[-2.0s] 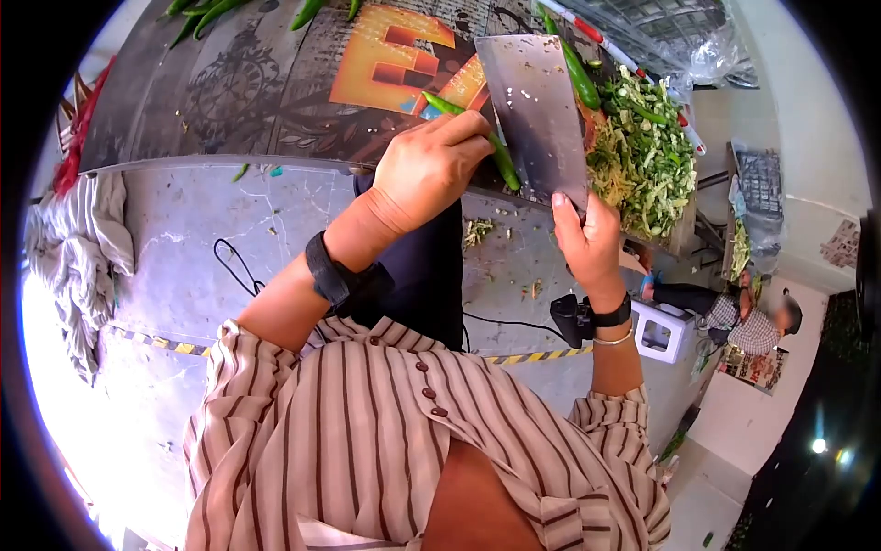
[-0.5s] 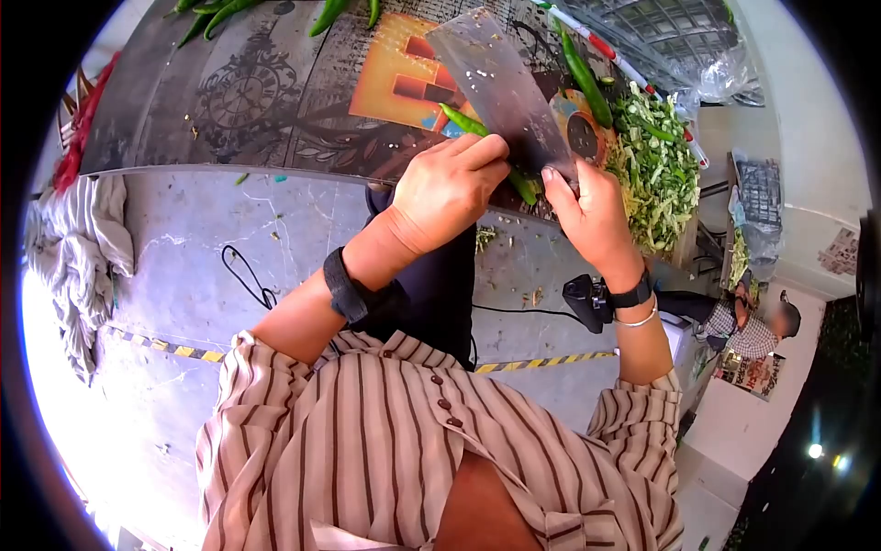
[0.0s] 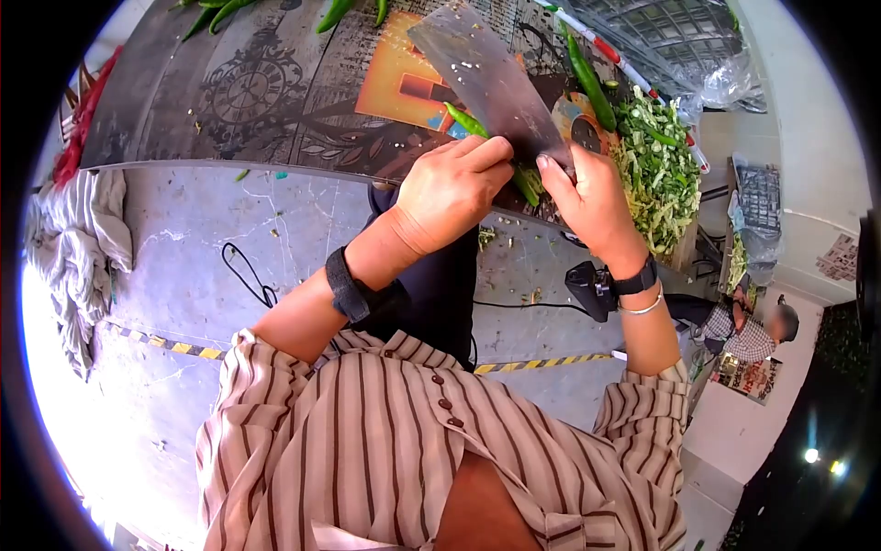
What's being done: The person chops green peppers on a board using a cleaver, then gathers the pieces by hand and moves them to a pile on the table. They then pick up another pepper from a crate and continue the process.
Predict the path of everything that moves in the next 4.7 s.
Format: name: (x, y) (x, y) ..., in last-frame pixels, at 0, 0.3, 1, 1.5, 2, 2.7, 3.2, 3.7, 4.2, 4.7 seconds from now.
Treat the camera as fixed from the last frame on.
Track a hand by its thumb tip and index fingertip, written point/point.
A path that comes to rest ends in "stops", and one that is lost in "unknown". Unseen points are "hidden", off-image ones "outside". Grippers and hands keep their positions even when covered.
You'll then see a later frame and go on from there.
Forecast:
steel cleaver with red-brown handle: (489, 85) (473, 79) (453, 77) (458, 76) (464, 76) (475, 81) (452, 55) (539, 85) (508, 121) (577, 99)
left hand: (492, 181)/(503, 173) (487, 178)/(499, 171) (482, 175)/(493, 168) (490, 173)/(501, 166) (496, 168)/(506, 165) stops
right hand: (539, 163)/(550, 166) (533, 153)/(544, 159) (514, 144)/(531, 150) (520, 137)/(540, 142) (530, 137)/(544, 141) (537, 141)/(552, 144) (506, 109)/(520, 109) (569, 156)/(584, 166) (562, 183)/(578, 190) (587, 183)/(598, 199)

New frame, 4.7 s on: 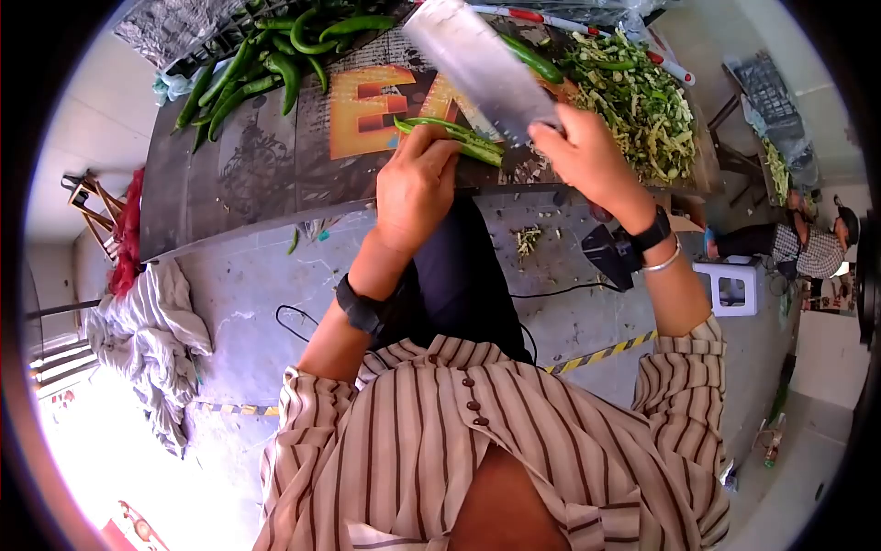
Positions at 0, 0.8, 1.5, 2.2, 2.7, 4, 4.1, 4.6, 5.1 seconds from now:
steel cleaver with red-brown handle: (482, 69) (587, 113) (495, 93) (506, 88) (579, 81) (579, 112) (578, 114) (576, 114) (543, 113)
long green pepper: (454, 138) (464, 150) (452, 153) (460, 149) (473, 148) (482, 142) (482, 142) (468, 138) (462, 133)
left hand: (450, 153)/(458, 145) (448, 165)/(446, 141) (460, 167)/(452, 155) (455, 163)/(450, 160) (457, 162)/(451, 160) (470, 157)/(481, 136) (468, 155)/(482, 135) (461, 151)/(479, 126) (465, 142)/(471, 120)
right hand: (529, 132)/(553, 142) (579, 171)/(576, 186) (491, 164)/(496, 172) (505, 160)/(515, 168) (558, 145)/(561, 155) (562, 174)/(562, 186) (561, 174)/(561, 188) (558, 174)/(557, 181) (540, 162)/(539, 170)

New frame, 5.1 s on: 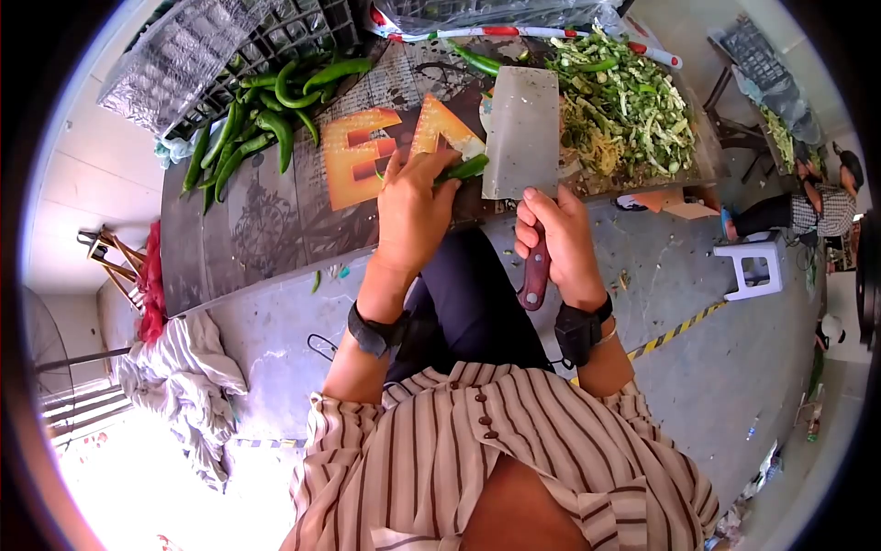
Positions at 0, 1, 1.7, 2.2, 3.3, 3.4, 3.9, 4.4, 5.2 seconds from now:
steel cleaver with red-brown handle: (523, 138) (511, 150) (556, 146) (556, 145) (550, 146) (548, 147) (542, 142) (514, 132) (515, 135)
long green pepper: (446, 172) (431, 184) (438, 171) (438, 157) (430, 167) (431, 168) (433, 179) (428, 180) (417, 171)
green pepper half: hidden (362, 142) (342, 148) stops
left hand: (451, 180)/(454, 157) (374, 136)/(369, 105) (425, 163)/(439, 149) (436, 176)/(428, 144) (423, 174)/(424, 160) (424, 170)/(426, 155) (445, 192)/(450, 173) (449, 190)/(457, 175) (414, 194)/(427, 172)
right hand: (527, 189)/(528, 197) (518, 198)/(520, 205) (564, 195)/(561, 201) (563, 199)/(561, 206) (558, 201)/(560, 212) (556, 203)/(558, 213) (552, 206)/(556, 214) (553, 202)/(563, 209) (545, 207)/(556, 216)

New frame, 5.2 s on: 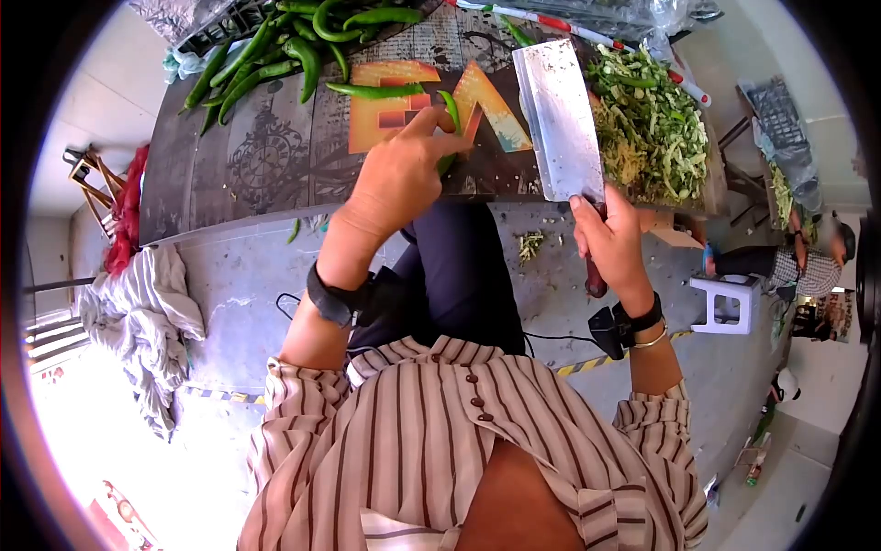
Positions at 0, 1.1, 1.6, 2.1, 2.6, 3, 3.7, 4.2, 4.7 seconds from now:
steel cleaver with red-brown handle: (559, 124) (486, 119) (476, 126) (455, 105) (471, 126) (463, 116) (463, 98) (457, 116) (446, 104)
long green pepper: (452, 132) (483, 144) (487, 148) (487, 149) (485, 151) (489, 151) (496, 151) hidden hidden
left hand: (441, 156)/(460, 136) (483, 164)/(492, 153) (478, 165)/(496, 155) (483, 163)/(495, 155) (480, 163)/(499, 153) (480, 158)/(495, 148) (479, 163)/(492, 154) stops
right hand: (572, 199)/(579, 211) (555, 168)/(575, 171) (546, 161)/(566, 162) (520, 138)/(541, 141) (546, 160)/(564, 160) (532, 147)/(549, 149) (530, 134)/(543, 139) (530, 148)/(545, 153) (511, 143)/(520, 145)

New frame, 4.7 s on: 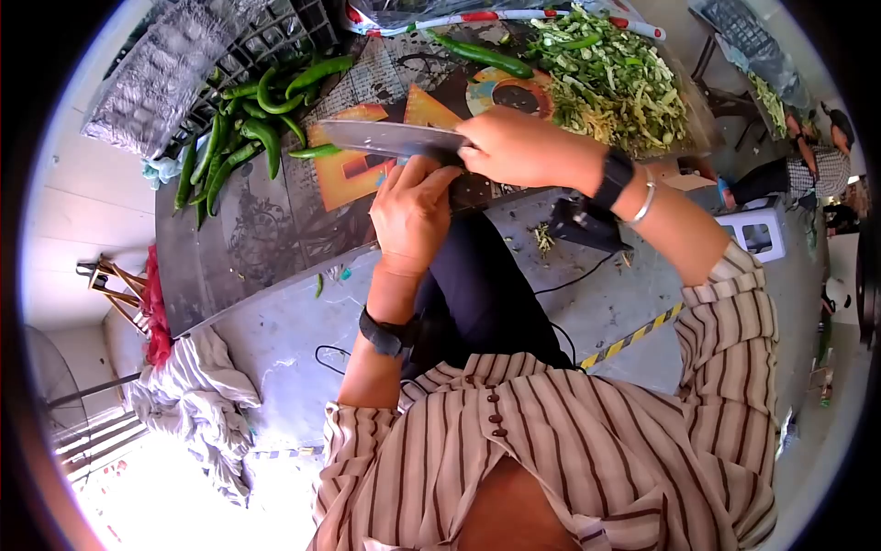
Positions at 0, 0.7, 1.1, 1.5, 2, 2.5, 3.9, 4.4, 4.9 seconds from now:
steel cleaver with red-brown handle: (392, 139) (410, 150) (403, 150) (364, 150) (467, 70) (563, 112) (585, 137) (452, 135) (427, 138)
long green pepper: hidden (442, 172) (444, 169) (447, 166) (450, 163) (463, 161) (450, 160) (450, 168) (448, 169)
left hand: (443, 181)/(456, 171) (442, 179)/(443, 171) (439, 181)/(442, 175) (440, 181)/(441, 178) (433, 173)/(436, 169) (461, 168)/(457, 160) (433, 170)/(440, 154) (435, 176)/(435, 166) (435, 179)/(434, 170)
right hand: (465, 154)/(477, 152) (489, 162)/(506, 162) (479, 162)/(493, 160) (435, 157)/(450, 150) (526, 122)/(540, 126) (594, 175)/(600, 189) (612, 201)/(618, 211) (524, 182)/(489, 121) (509, 166)/(458, 121)

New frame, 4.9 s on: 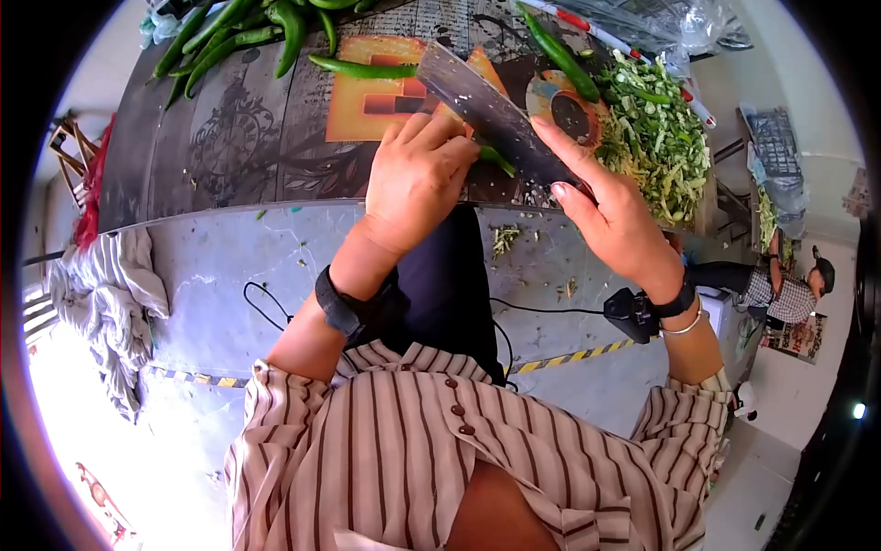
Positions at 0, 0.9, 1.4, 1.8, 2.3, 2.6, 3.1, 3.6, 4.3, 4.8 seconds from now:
steel cleaver with red-brown handle: (493, 116) (482, 96) (468, 98) (474, 100) (454, 103) (408, 82) (502, 89) (462, 119) (450, 106) (438, 103)
long green pepper: (487, 154) (489, 156) (490, 158) (489, 158) (482, 158) (477, 157) (469, 157) (460, 152) stops
left hand: (467, 158)/(472, 149) (466, 160)/(470, 159) (466, 161)/(471, 158) (471, 160)/(473, 155) (469, 160)/(471, 158) (468, 157)/(469, 153) (437, 164)/(445, 144) (443, 160)/(445, 148) (442, 161)/(456, 151) (442, 162)/(453, 153)
right hand: (560, 188)/(541, 118) (551, 164)/(529, 92) (530, 158)/(509, 87) (551, 173)/(520, 99) (529, 170)/(496, 100) (483, 144)/(445, 77) (565, 160)/(548, 83) (537, 186)/(505, 113) (525, 168)/(490, 97) (525, 171)/(488, 97)

